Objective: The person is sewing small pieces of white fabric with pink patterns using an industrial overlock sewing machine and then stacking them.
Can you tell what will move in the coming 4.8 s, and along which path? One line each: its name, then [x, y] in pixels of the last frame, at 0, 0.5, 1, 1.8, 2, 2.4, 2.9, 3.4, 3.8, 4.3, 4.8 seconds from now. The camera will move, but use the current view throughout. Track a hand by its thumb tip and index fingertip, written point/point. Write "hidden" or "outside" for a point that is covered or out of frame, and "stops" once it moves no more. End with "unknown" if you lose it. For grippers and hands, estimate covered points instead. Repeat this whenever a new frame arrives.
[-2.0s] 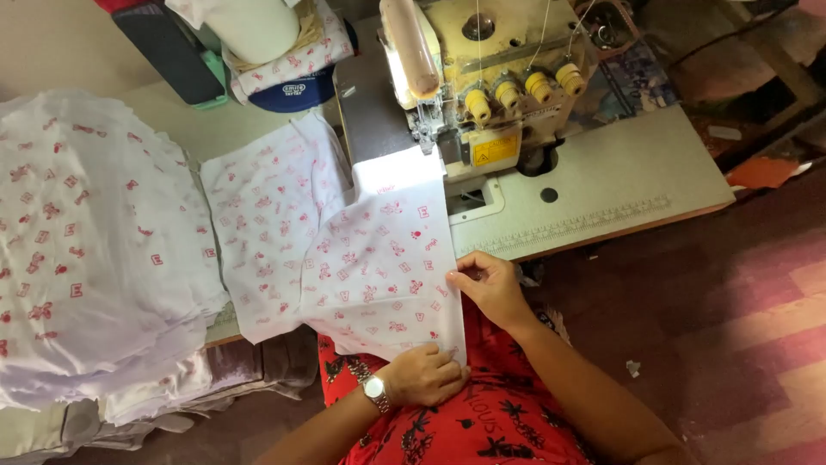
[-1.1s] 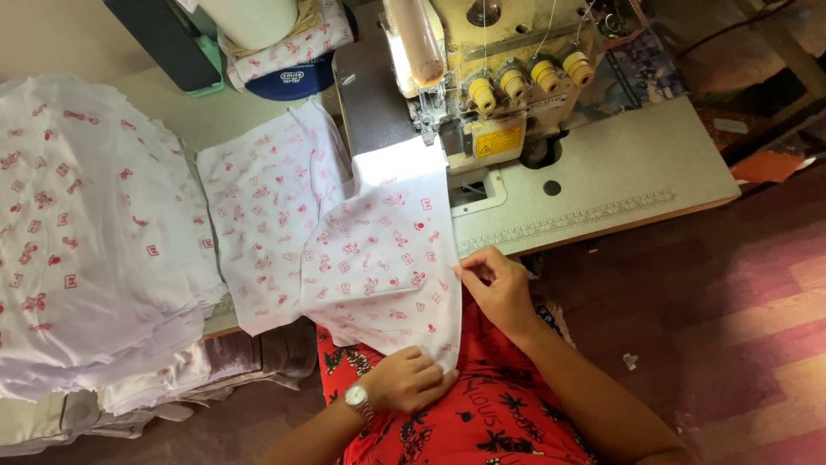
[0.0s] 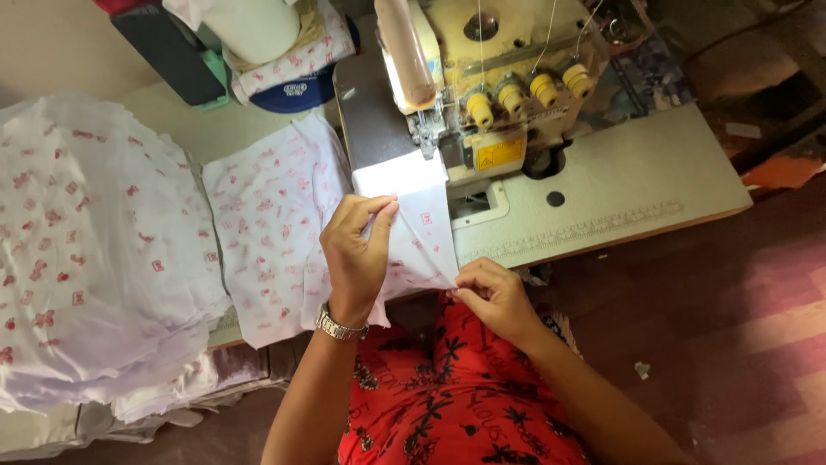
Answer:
white fabric piece with pink print: [400, 243] [403, 241] [406, 239] [407, 241] [407, 241] [408, 242] [406, 230] [403, 213] [401, 199] [394, 185] [386, 173]
left hand: [392, 201]/[394, 200] [393, 190]/[391, 188] [396, 191]/[395, 185] [399, 189]/[397, 183] [399, 189]/[397, 183] [400, 187]/[399, 181] [397, 175]/[396, 168] [385, 157]/[381, 163] [383, 162]/[381, 148] [378, 154]/[374, 131] [370, 140]/[364, 118]
right hand: [456, 291]/[450, 285] [457, 289]/[455, 288] [461, 296]/[460, 292] [461, 303]/[464, 301] [462, 304]/[464, 302] [463, 300]/[465, 300] [459, 287]/[461, 288] [453, 264]/[456, 258] [446, 245]/[449, 239] [443, 220]/[447, 215] [440, 192]/[445, 189]

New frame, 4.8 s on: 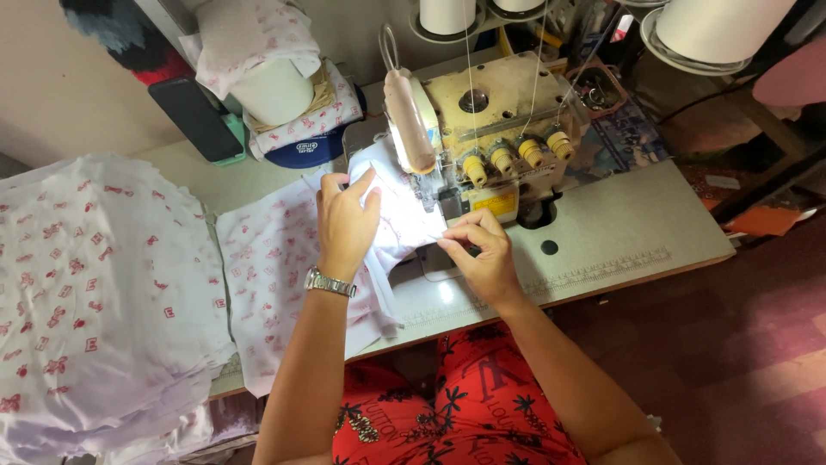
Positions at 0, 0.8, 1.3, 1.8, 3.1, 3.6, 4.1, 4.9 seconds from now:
white fabric piece with pink print: [390, 222] [377, 210] [373, 204] [366, 209] [451, 278] [438, 278] [429, 280] [440, 284]
left hand: [375, 193]/[370, 174] [357, 180]/[347, 160] [348, 175]/[341, 161] [338, 182]/[333, 180] [431, 306]/[426, 298] [369, 285]/[373, 285] [362, 270]/[378, 276] [337, 309]/[333, 316]
right hand: [440, 240]/[444, 237] [437, 242]/[436, 220] [450, 282]/[447, 263] [434, 290]/[428, 278] [458, 212]/[458, 221] [481, 217]/[485, 207] [485, 236]/[483, 227] [529, 202]/[538, 197]

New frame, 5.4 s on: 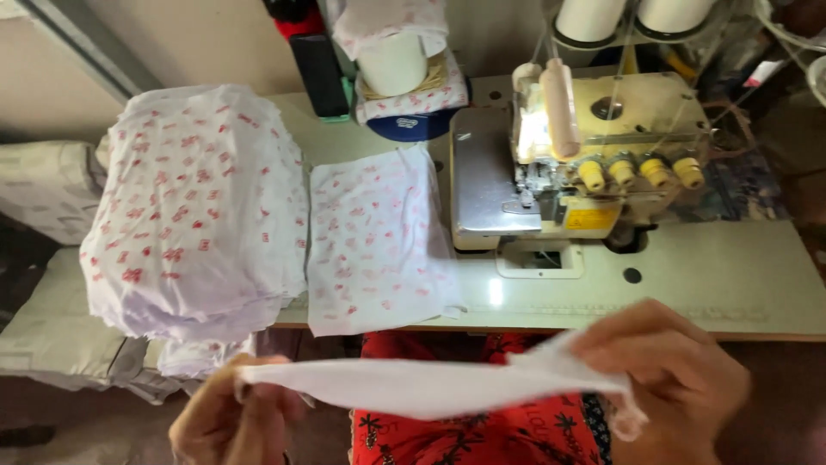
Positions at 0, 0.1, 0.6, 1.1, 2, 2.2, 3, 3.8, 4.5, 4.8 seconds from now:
white fabric piece with pink print: [432, 385] [405, 378] [372, 257] [362, 234] [355, 242] stops
left hand: [262, 374]/[283, 363] [249, 345]/[253, 398] [332, 219]/[334, 195] [328, 262]/[332, 241] [207, 303]/[196, 307] [214, 308]/[198, 317] [208, 308]/[199, 301] [195, 305]/[194, 302] [212, 306]/[210, 302] [171, 298]/[173, 295]
right hand: [600, 391]/[585, 355] [559, 317]/[550, 321] [390, 216]/[373, 165] [375, 264]/[363, 246] [232, 289]/[224, 281] [229, 293]/[224, 285] [217, 294]/[217, 288] [231, 297]/[225, 289] [205, 296]/[209, 291] [238, 289]/[239, 282]

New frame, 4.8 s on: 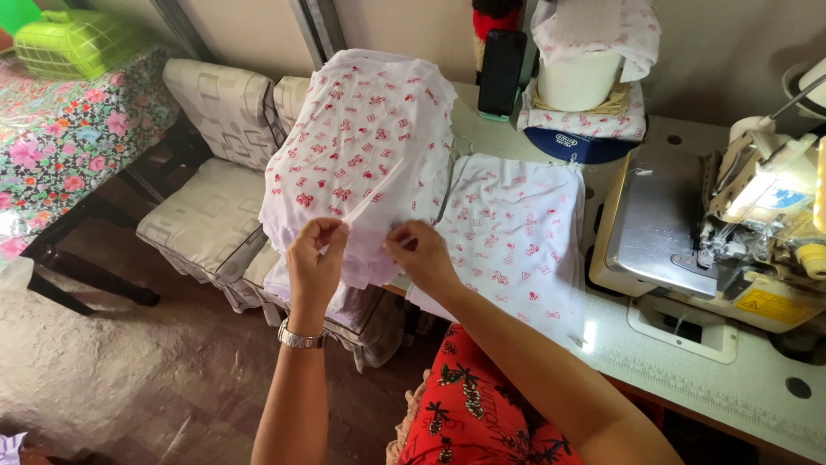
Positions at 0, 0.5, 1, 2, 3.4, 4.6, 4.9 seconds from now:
white fabric piece with pink print: [359, 145] [362, 136] [237, 117] [338, 120] [364, 147] stops
left hand: [343, 232]/[345, 230] [356, 225]/[350, 160] [147, 134]/[189, 110] [251, 136]/[225, 138] [366, 240]/[369, 233] [361, 253]/[366, 226] [357, 235]/[365, 228]
right hand: [389, 244]/[389, 238] [368, 203]/[358, 199] [380, 247]/[358, 235] [382, 251]/[361, 240] [384, 232]/[367, 218] [375, 222]/[376, 224] [375, 220]/[372, 220]

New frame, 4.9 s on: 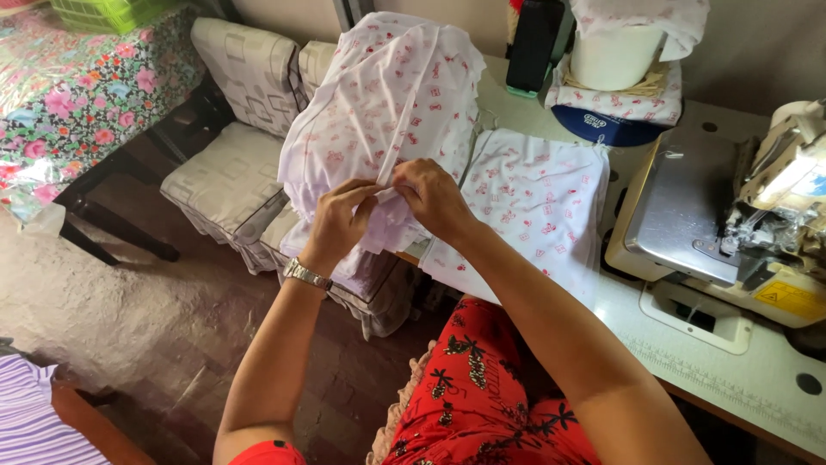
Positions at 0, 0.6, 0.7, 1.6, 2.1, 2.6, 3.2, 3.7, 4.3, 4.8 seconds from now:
white fabric piece with pink print: [387, 106] [387, 104] [388, 103] [388, 98] [388, 95] [386, 93] [387, 92] [387, 91] [351, 97] [393, 105]
left hand: [377, 198]/[385, 191] [370, 187]/[373, 185] [368, 186]/[372, 181] [369, 168]/[368, 169] [355, 150]/[353, 148] [358, 158]/[352, 143] [369, 163]/[353, 124] [384, 169]/[376, 147] [259, 65]/[280, 64] outside
right hand: [396, 185]/[392, 185] [397, 190]/[391, 183] [395, 191]/[388, 181] [387, 175]/[380, 169] [394, 211]/[399, 211] [379, 182]/[377, 182] [379, 164]/[376, 161] [377, 158]/[376, 153] [403, 216]/[386, 189] [470, 202]/[470, 179]

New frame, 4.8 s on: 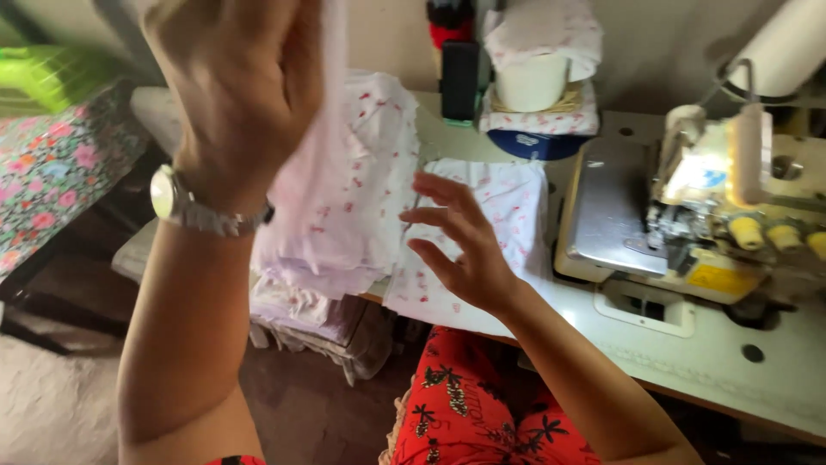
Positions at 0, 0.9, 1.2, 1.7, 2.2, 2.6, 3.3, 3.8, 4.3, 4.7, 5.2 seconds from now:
white fabric piece with pink print: [310, 168] [614, 276] [621, 265] [614, 302] [601, 291] [587, 307] [596, 290] [591, 287] [591, 288] [587, 312] [608, 314]
left hand: outside/[298, 19] [738, 163]/[720, 168] [683, 149]/[682, 162] [668, 186]/[684, 189] [667, 226]/[663, 224] [640, 231]/[638, 220] [498, 410]/[497, 407] [494, 408]/[491, 407] [495, 410]/[491, 409] [537, 401]/[542, 412] [641, 291]/[652, 259]
right hand: [409, 239]/[405, 219] [635, 301]/[630, 274] [625, 312]/[622, 305] [664, 346]/[646, 344] [636, 288]/[641, 284] [634, 289]/[639, 264] [640, 287]/[647, 258] [639, 286]/[646, 257] [643, 285]/[647, 257] [644, 290]/[652, 260] [632, 311]/[644, 281]

